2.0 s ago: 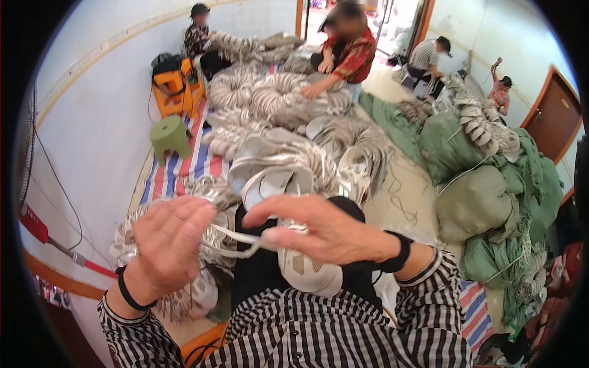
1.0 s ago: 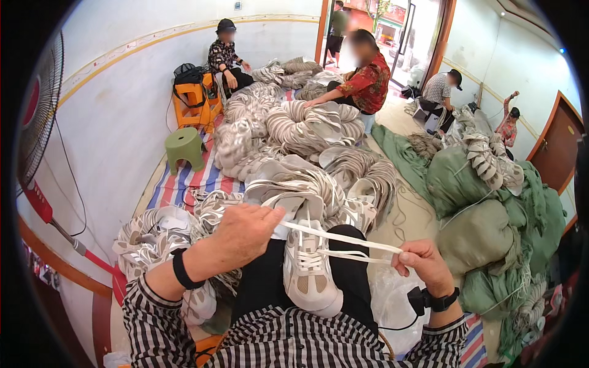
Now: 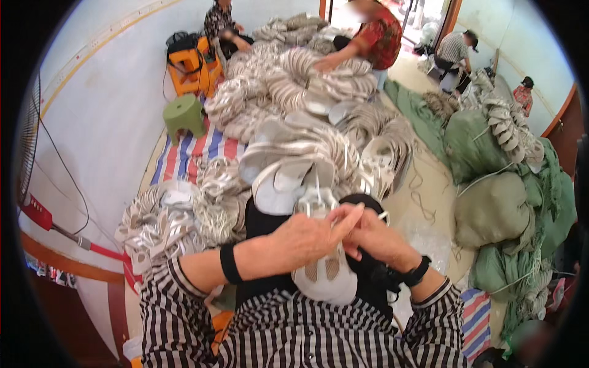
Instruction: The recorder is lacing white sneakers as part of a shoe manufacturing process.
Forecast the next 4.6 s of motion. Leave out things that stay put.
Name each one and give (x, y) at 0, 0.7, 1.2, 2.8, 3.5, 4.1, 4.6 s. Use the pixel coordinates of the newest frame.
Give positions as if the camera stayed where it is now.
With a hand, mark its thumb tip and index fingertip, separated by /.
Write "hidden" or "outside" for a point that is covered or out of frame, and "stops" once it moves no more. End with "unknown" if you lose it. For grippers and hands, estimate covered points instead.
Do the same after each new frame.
white flat shoelace: (336, 224) (326, 235) (328, 238) (324, 243) (322, 245) (316, 244) (321, 239)
left hand: (324, 237)/(354, 205) (317, 226)/(335, 195) (317, 212)/(318, 204) (331, 213)/(328, 213) (331, 213)/(330, 214) (332, 213)/(330, 212) (307, 222)/(311, 211)
right hand: (334, 228)/(328, 227) (342, 232)/(336, 232) (342, 244)/(342, 245) (340, 234)/(336, 230) (335, 234)/(333, 229) (330, 240)/(316, 230) (336, 227)/(332, 219)

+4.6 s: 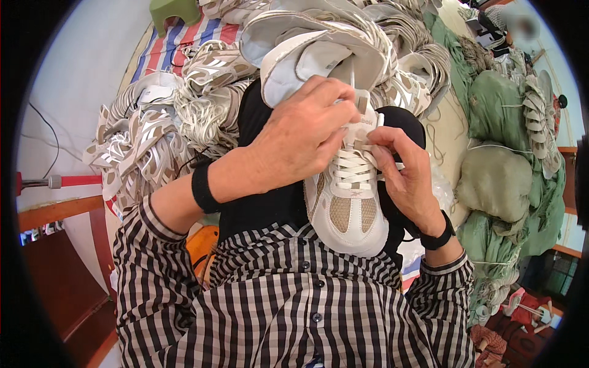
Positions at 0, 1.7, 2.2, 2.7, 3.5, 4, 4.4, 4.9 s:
white and beige sneaker upper: (349, 177) (352, 173) (352, 173) (352, 173) (354, 179) (345, 168) stops
white flat shoelace: (354, 162) (356, 153) (318, 144) (337, 151) (430, 195) (392, 156) (360, 129) (405, 178)
left hand: (339, 133)/(351, 117) (265, 131)/(262, 130) (102, 148)/(102, 154) (114, 168)/(115, 168) (353, 164)/(374, 147) (334, 132)/(351, 134) (415, 150)/(428, 140) (220, 155)/(230, 159)
right hand: (375, 148)/(374, 136) (405, 135)/(396, 129) (382, 129)/(370, 131) (385, 149)/(386, 143) (560, 271)/(558, 256) unknown

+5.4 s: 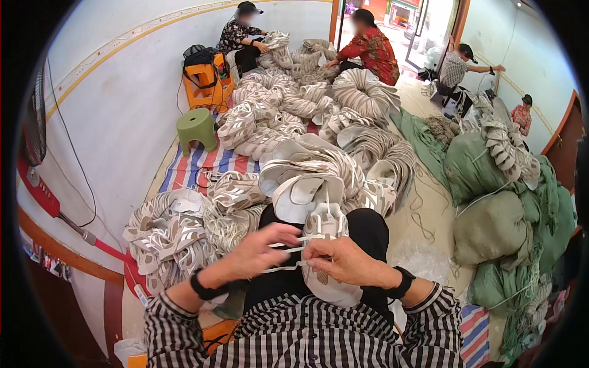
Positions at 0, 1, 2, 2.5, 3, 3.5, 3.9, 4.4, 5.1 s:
white and beige sneaker upper: (328, 250) (329, 257) (331, 261) stops
white flat shoelace: (294, 248) (324, 245) (330, 251) stops
left hand: (281, 256)/(292, 233) (310, 234)/(309, 235) (319, 234)/(317, 230) (322, 238)/(318, 234) (320, 237)/(317, 234) (322, 237)/(318, 235) (322, 239)/(320, 237) (322, 240)/(321, 236) (330, 235)/(333, 208)
right hand: (313, 261)/(313, 258) (340, 212)/(340, 210) (330, 224)/(332, 224) (329, 225)/(332, 225) (330, 225)/(331, 224) stops

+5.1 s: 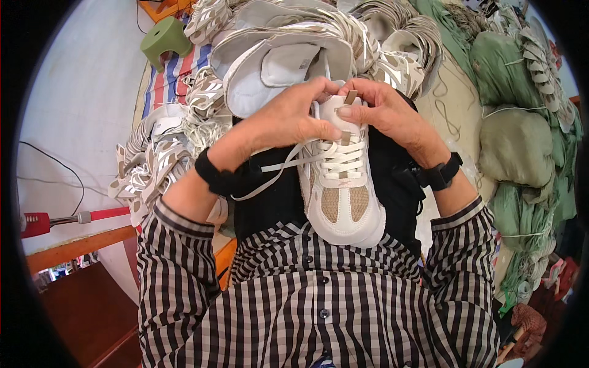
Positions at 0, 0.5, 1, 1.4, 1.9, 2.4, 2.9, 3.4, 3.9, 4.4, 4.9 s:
white flat shoelace: (335, 156) (334, 156) (332, 158) (334, 157) (333, 153) (360, 141) (343, 145) (342, 143) (342, 141) stops
left hand: (337, 131)/(337, 87) (341, 139)/(352, 107) (340, 137)/(355, 100) (346, 128)/(358, 101) (344, 127)/(357, 101) (338, 124)/(342, 88) (318, 148)/(307, 155) (308, 120)/(309, 111) (297, 147)/(302, 124) (228, 139)/(232, 133) (161, 152)/(165, 142)
right hand: (342, 114)/(340, 108) (366, 142)/(366, 133) (354, 143)/(360, 137) (399, 131)/(400, 126) (370, 141)/(376, 136) (507, 180)/(506, 185) (439, 149)/(438, 140) (399, 146)/(393, 136) (474, 155)/(471, 141) (469, 148)/(468, 147) (495, 173)/(493, 169)

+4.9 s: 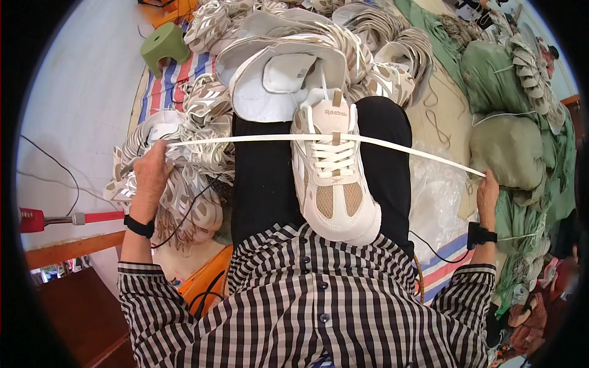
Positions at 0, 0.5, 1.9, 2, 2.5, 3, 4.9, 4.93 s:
white flat shoelace: (334, 145) (333, 146) (332, 150) (332, 150) (337, 151) (338, 151) (333, 166) (334, 166)
left hand: (160, 155)/(164, 145) (127, 160)/(128, 155) (258, 147)/(259, 143) (281, 136)/(282, 133) (296, 137)/(296, 134) (303, 141)/(306, 138) (304, 148)/(307, 148) (304, 147)/(307, 149)
right hand: (485, 177)/(483, 173) (496, 200)/(495, 195) (366, 139)/(360, 131) (365, 138)/(359, 132) (362, 138)/(365, 138) (364, 140)/(368, 140) (366, 146)/(362, 141) (365, 146)/(362, 141)

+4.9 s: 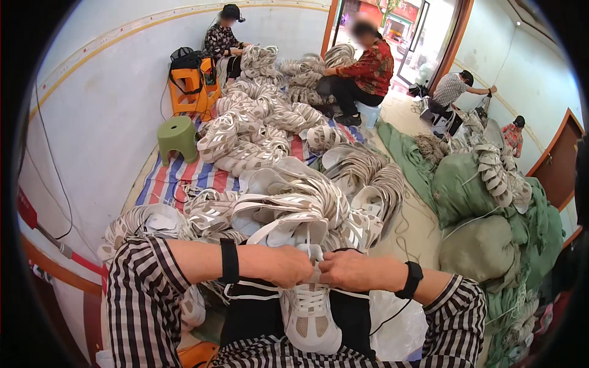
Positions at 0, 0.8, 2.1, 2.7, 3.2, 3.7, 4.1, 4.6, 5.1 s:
white flat shoelace: (310, 296) (307, 297) (328, 337) (314, 285) (315, 281) (310, 283) stops
left hand: (289, 281)/(291, 282) (293, 281)/(292, 284) outside (417, 179)/(410, 190) (286, 278)/(291, 266) (236, 272)/(235, 277) (165, 254)/(161, 258) (199, 276)/(202, 271) (280, 281)/(282, 276)
right hand: (335, 284)/(332, 280) (320, 284)/(322, 282) (219, 290)/(223, 290) (347, 300)/(346, 289) (380, 258)/(377, 254) (369, 265)/(363, 269) (332, 276)/(337, 280) (341, 270)/(341, 266) (324, 272)/(321, 264)

